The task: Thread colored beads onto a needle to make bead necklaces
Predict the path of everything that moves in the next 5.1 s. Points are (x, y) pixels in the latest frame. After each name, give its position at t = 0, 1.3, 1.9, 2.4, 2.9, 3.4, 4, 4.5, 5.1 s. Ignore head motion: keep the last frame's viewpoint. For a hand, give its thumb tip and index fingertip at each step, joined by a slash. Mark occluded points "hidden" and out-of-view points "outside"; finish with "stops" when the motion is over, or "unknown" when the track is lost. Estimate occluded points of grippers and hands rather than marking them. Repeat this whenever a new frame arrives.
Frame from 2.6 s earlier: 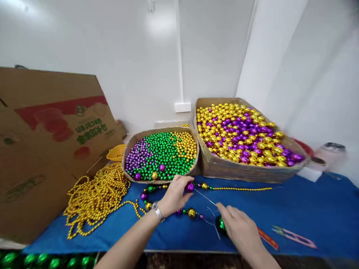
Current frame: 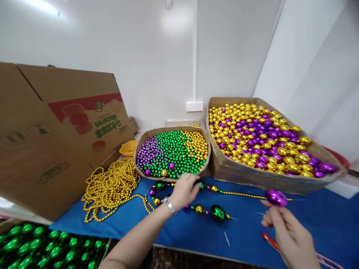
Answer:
long thin needle: (275, 197) (209, 194) (211, 191) (203, 195) (203, 196) (204, 198) (216, 192) (225, 186) (217, 186)
large purple bead: (276, 198) (216, 204) (219, 204) (214, 207) (215, 209) (215, 208) (219, 213) (238, 212) (232, 213)
small green bead: hidden (198, 178) (212, 194) (206, 198) (207, 200) (206, 199) (213, 203) (234, 203) (228, 202)
large gold bead: (164, 173) (164, 173) (164, 173) (181, 176) (191, 185) (198, 191) (207, 196) (228, 194) (221, 193)
left hand: (200, 184)/(201, 177) (198, 178)/(198, 175) (196, 181)/(195, 173) (181, 175)/(183, 172) (190, 184)/(193, 178) (201, 197)/(200, 186) (208, 199)/(206, 183) (159, 159)/(160, 157) (165, 154)/(166, 152)
right hand: (266, 209)/(258, 203) (227, 217)/(219, 211) (229, 217)/(222, 210) (225, 219)/(217, 212) (228, 221)/(220, 213) (227, 218)/(219, 212) (225, 214)/(220, 205) (244, 218)/(239, 205) (241, 217)/(236, 206)

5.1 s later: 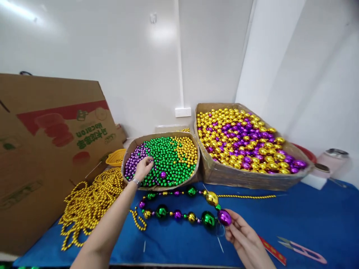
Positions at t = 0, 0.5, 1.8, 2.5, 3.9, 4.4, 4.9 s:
long thin needle: (208, 191) (199, 194) (219, 213) (249, 187) (275, 195) (252, 195) (242, 197)
large purple bead: (224, 217) (221, 220) (234, 233) (233, 242) (198, 226) stops
small green bead: (218, 208) (213, 210) (230, 227) hidden (207, 228) stops
large gold bead: (211, 199) (205, 202) (227, 222) (247, 250) (214, 229) stops
small purple bead: (152, 160) (190, 186) hidden hidden (223, 229) stops
left hand: (155, 162)/(156, 159) (188, 184)/(191, 184) (222, 208)/(223, 210) (240, 224)/(238, 204) (129, 226)/(131, 213) unknown
right hand: (231, 222)/(226, 210) (228, 223)/(222, 214) (237, 231)/(234, 224) (250, 206)/(241, 201) (266, 208)/(264, 208) (251, 214)/(245, 211) (241, 219)/(236, 211)

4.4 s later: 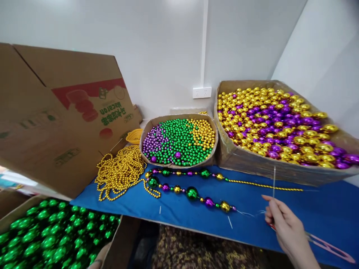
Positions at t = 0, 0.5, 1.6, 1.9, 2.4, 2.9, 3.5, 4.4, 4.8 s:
long thin needle: (274, 182) (262, 184) hidden hidden (228, 201) (217, 202) (214, 209) (212, 195) (218, 186)
large green bead: hidden hidden (185, 222) (197, 211) (204, 208) (195, 187) (196, 189) (222, 204) (229, 200)
right hand: (270, 200)/(262, 196) (258, 203)/(252, 195) unknown

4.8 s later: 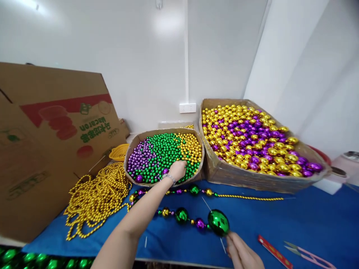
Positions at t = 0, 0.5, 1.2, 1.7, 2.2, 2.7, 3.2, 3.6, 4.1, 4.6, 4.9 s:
long thin needle: (208, 206) (208, 203) (209, 198) (217, 201) (217, 196) (228, 211) (218, 200) (209, 193) (207, 202) stops
large green bead: (218, 223) (221, 219) (226, 214) (229, 217) (231, 226) (232, 228) (228, 227) stops
small gold bead: hidden hidden (203, 186) (217, 204) (224, 217) (229, 217) hidden hidden hidden hidden hidden
large purple bead: (165, 172) (165, 172) (165, 172) (165, 172) (165, 172) (165, 172) (165, 172) (167, 171) (190, 182) (190, 183) (191, 184)
left hand: (186, 167)/(187, 165) (194, 164)/(197, 164) (202, 186)/(204, 181) (218, 199)/(216, 196) (218, 194)/(219, 193) (227, 213)/(229, 214) (210, 187)/(211, 187) (173, 171)/(172, 168) (185, 175)/(188, 178) (187, 177)/(189, 180) (188, 179)/(189, 180)

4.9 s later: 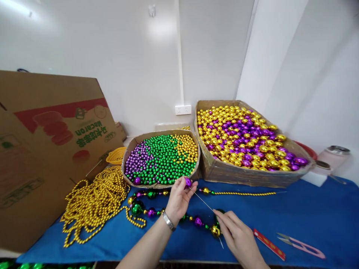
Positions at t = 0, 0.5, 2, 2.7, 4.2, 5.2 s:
long thin needle: (203, 200) (207, 202) (202, 189) (227, 189) (292, 193) hidden
multicolored bead necklace: (157, 204) (157, 204) (157, 204) (157, 204) (167, 204) (171, 215)
large purple bead: (199, 222) (199, 222) (199, 222) (199, 222) hidden (177, 228)
small gold bead: (191, 219) (191, 219) (191, 219) hidden hidden (169, 227)
small green bead: (207, 227) (207, 227) (207, 227) (207, 227) hidden (185, 230)
large gold bead: (215, 231) (215, 231) (215, 231) (215, 231) hidden (193, 231)
small purple bead: (222, 226) (222, 226) (222, 226) (222, 226) hidden (201, 232)
large green bead: (219, 215) (219, 215) (219, 215) (219, 215) hidden (212, 232)
small gold bead: hidden hidden hidden hidden (215, 213) (224, 231)
large purple bead: (188, 183) (197, 190) (213, 201) (232, 201) (223, 213) (232, 231)
small gold bead: hidden hidden (193, 179) (226, 193) (232, 212) (241, 232)
left hand: (185, 178)/(186, 179) (200, 191)/(197, 185) (192, 178)/(193, 174) (228, 186)/(228, 186) (208, 219)/(215, 208) (166, 233)/(169, 212)
right hand: (220, 219)/(212, 210) (219, 217)/(212, 209) (223, 213)/(217, 206) (237, 208)/(234, 202) (277, 202)/(273, 201) unknown

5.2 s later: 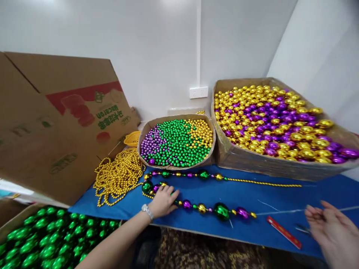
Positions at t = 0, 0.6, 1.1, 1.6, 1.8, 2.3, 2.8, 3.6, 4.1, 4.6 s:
long thin needle: hidden (301, 184) (297, 182) (284, 172) (275, 170) (286, 168) (332, 169) (276, 180) hidden hidden
multicolored bead necklace: (182, 193) (173, 183) (173, 183) (173, 183) (173, 183) (172, 182) (173, 175) (165, 176) (165, 176) (162, 177)
large purple bead: (187, 204) (171, 190) (171, 190) (171, 190) (171, 190) (171, 190) hidden hidden hidden hidden
small gold bead: (180, 203) (166, 190) (166, 190) (166, 190) (166, 190) (166, 190) hidden hidden hidden hidden
small green bead: (195, 207) (178, 191) (178, 191) (178, 191) (178, 191) (178, 191) hidden hidden hidden hidden
large gold bead: (202, 208) (184, 190) stops
small purple bead: (210, 210) (191, 191) stops
large green bead: (222, 211) (200, 191) stops
small gold bead: (234, 212) (210, 194) stops
large purple bead: (242, 214) (217, 195) stops
small gold bead: (253, 215) (227, 199) (227, 199) (227, 199) (227, 199) (235, 186) (246, 168) (224, 155) hidden hidden
left hand: (177, 207)/(180, 190) (139, 190)/(138, 181) unknown

